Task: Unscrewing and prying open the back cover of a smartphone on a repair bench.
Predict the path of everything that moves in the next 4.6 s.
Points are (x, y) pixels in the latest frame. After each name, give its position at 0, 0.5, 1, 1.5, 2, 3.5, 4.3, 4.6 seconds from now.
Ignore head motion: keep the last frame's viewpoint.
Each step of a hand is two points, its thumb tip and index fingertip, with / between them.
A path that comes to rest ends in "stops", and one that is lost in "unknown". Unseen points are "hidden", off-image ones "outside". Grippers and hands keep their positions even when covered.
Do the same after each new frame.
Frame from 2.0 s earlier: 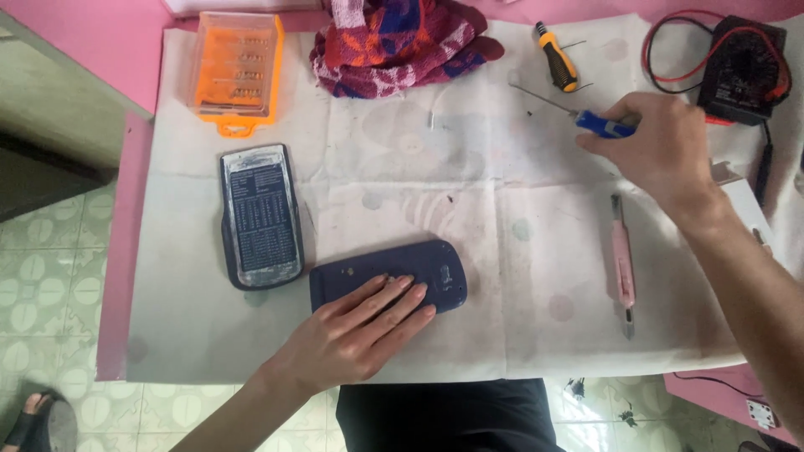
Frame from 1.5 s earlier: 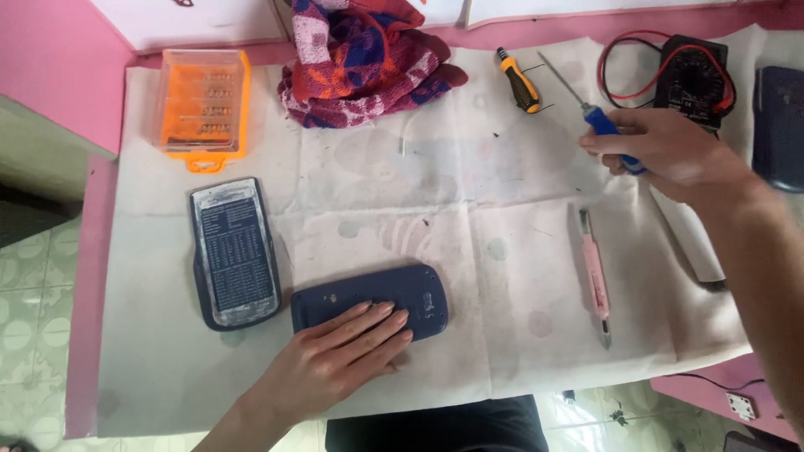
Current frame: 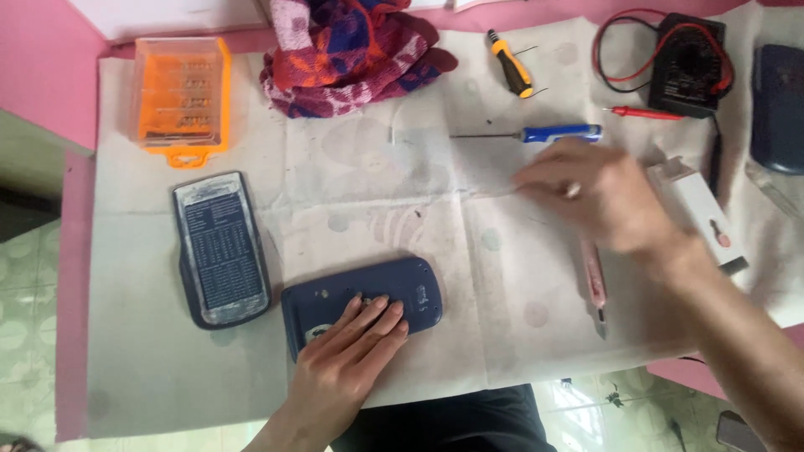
tiny dark screw: (417, 215) (413, 215) (407, 219) (424, 262) (420, 267) (437, 259) (435, 261) (426, 267)
left hand: (395, 337)/(404, 329) (414, 341)/(402, 327) (415, 320)/(417, 291) (405, 318)/(419, 297) (405, 326)/(419, 295) (410, 320)/(420, 297) stops
right hand: (524, 191)/(515, 181) (419, 216)/(414, 204) (413, 222)/(410, 214) (429, 267)/(429, 257) (434, 269)/(423, 264) (455, 252)/(451, 243) (440, 266)/(436, 254) (430, 271)/(432, 261)

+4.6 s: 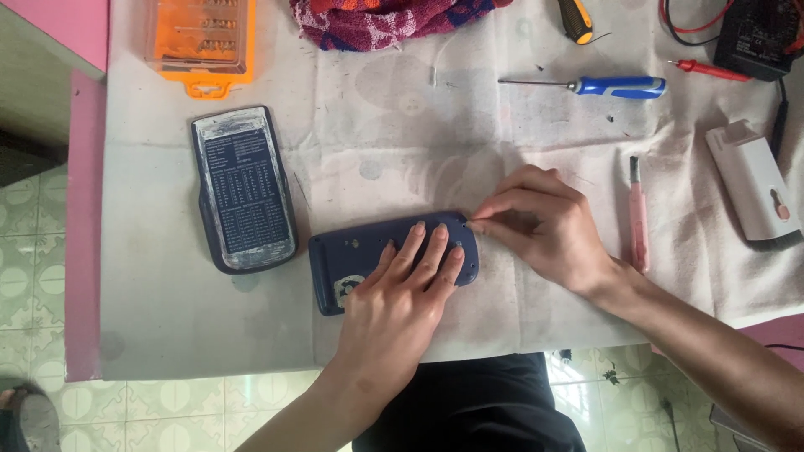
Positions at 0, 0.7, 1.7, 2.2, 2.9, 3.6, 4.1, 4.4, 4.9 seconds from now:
dark blue phone-like device: (393, 261) (393, 261) (394, 261) (395, 260) (400, 249) (406, 233) (411, 234) (405, 230) (401, 236)
blue-handled screwdriver: (587, 85) (587, 85) (587, 85) (587, 85) (587, 85) (591, 87) (631, 48) (615, 132) (539, 124)
left hand: (446, 278)/(457, 254) (438, 277)/(458, 255) (437, 278)/(458, 256) (449, 277)/(460, 255) (451, 274)/(464, 248) (460, 261)/(467, 240) (475, 259)/(464, 206) (468, 252)/(459, 198) (472, 261)/(447, 197)
right hand: (471, 227)/(475, 216) (467, 229)/(467, 221) (479, 232)/(464, 221) (483, 227)/(466, 216) (499, 239)/(476, 223) (616, 103)/(632, 69) (692, 14)/(699, 14) (689, 37)/(655, 74) (564, 22)/(576, 52)

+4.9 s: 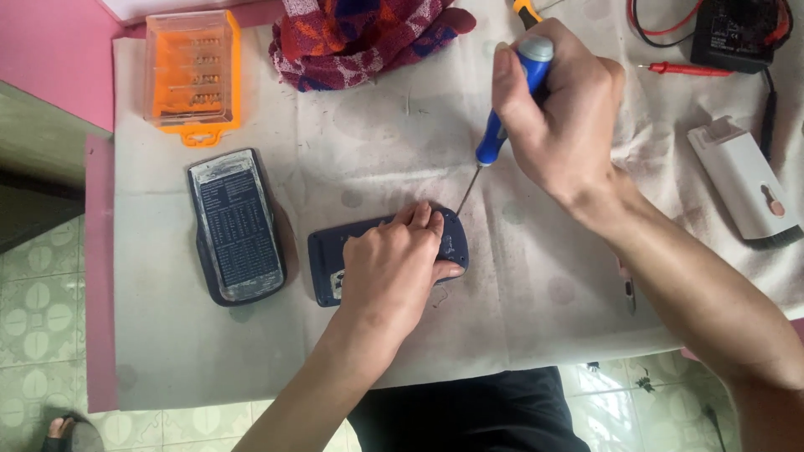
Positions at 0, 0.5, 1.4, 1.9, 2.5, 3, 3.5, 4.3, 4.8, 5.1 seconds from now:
blue-handled screwdriver: (490, 147) (478, 149) (486, 174) (512, 192) (505, 218) (483, 182) (492, 258) (468, 198) (493, 232) (495, 243)
left hand: (459, 277)/(428, 217) (459, 276)/(429, 218) (456, 277)/(428, 221) (456, 267)/(426, 225) (452, 258)/(431, 223) (457, 269)/(439, 218) (456, 271)/(442, 221) (454, 273)/(441, 225) (453, 267)/(435, 220) (453, 264)/(435, 216)
right hand: (500, 52)/(521, 75) (482, 57)/(503, 85) (484, 119)/(492, 105) (500, 136)/(632, 154) (523, 193)/(487, 129) (486, 107)/(476, 83) (530, 236)/(495, 177) (447, 148)/(473, 128) (596, 135)/(460, 156) (458, 236)/(526, 199)

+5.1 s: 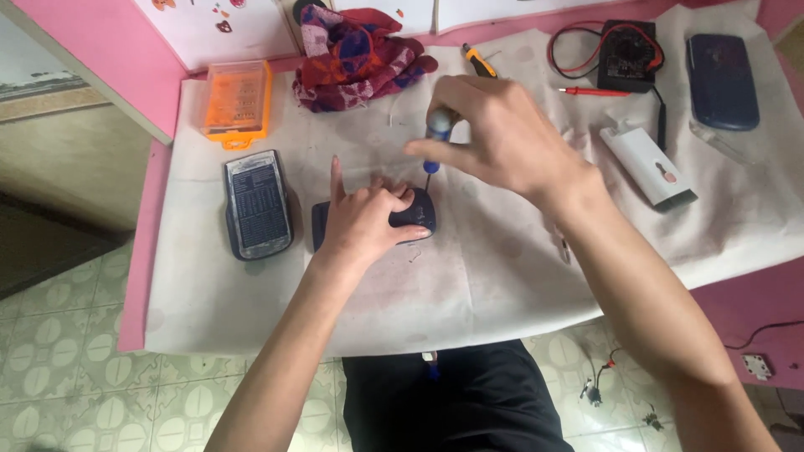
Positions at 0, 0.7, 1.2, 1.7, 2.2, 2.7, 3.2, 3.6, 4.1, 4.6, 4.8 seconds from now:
dark blue phone-like device: (373, 221) (373, 219) (374, 220) (375, 218) (375, 219) (374, 217) (373, 217) (371, 218) (372, 215) (366, 196) (372, 178)
blue-handled screwdriver: (432, 161) (452, 115) (436, 149) (417, 154) (394, 159) (423, 151) (440, 146) (427, 144) (435, 145) (430, 136) (425, 137)
left hand: (426, 233)/(412, 199) (428, 232)/(414, 200) (424, 234)/(416, 197) (424, 231)/(415, 196) (423, 233)/(414, 198) (424, 231)/(414, 194) (421, 231)/(412, 195) (422, 230)/(414, 195) (423, 229)/(412, 195) (449, 201)/(436, 150) (450, 185)/(436, 165)
right hand: (407, 151)/(449, 130) (440, 74)/(440, 108) (430, 102)/(452, 112) unknown

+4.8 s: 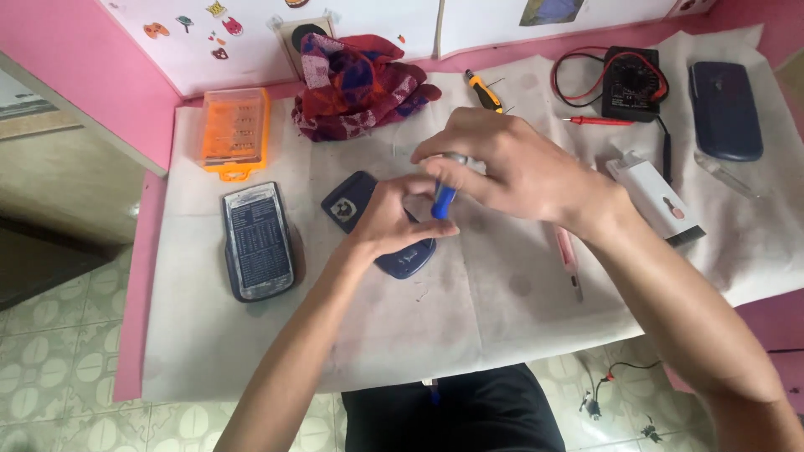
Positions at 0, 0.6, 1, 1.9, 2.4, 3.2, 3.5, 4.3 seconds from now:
dark blue phone-like device: (379, 225) (376, 225) (372, 236) (368, 266) (371, 266) (374, 268) (374, 263) (392, 271)
blue-handled screwdriver: (442, 205) (440, 224) (451, 216) (422, 215) (418, 205) (431, 226) (444, 217) (636, 162)
left hand: (461, 234)/(445, 210) (456, 246)/(440, 235) (458, 235)/(437, 238) (442, 227)/(422, 204) (425, 213)/(439, 216) (464, 251)/(453, 222) (454, 237)/(441, 184) (403, 243)/(404, 189)
right hand: (426, 169)/(422, 168) (429, 185)/(480, 206) (471, 156)/(491, 193) (415, 154)/(454, 189) (438, 191)/(402, 196) (438, 220)/(446, 214) (444, 227)/(452, 203) (653, 167)/(624, 184)

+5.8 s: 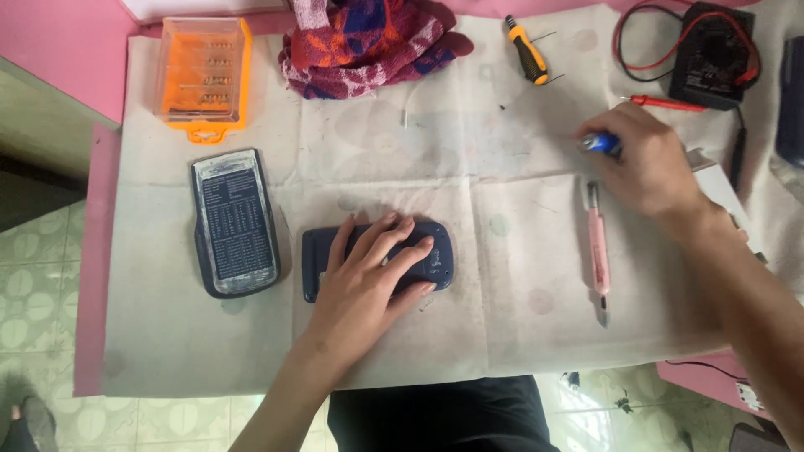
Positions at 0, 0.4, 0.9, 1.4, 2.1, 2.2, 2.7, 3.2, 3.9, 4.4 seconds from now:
blue-handled screwdriver: (595, 142) (512, 225) (466, 275) (444, 299) (485, 332) (498, 337) (591, 282) (528, 253) (501, 255) (511, 256)
tiny dark screw: hidden (474, 251) (436, 268) (435, 278) hidden hidden hidden hidden hidden hidden
right hand: (588, 151)/(582, 136) (482, 251)/(481, 249) (461, 273)/(448, 261) (458, 270)/(450, 275) (485, 312)/(463, 293) (494, 322)/(473, 298) (632, 312)/(634, 267) (579, 210)/(581, 198) (530, 207)/(538, 209) (542, 212)/(552, 209)

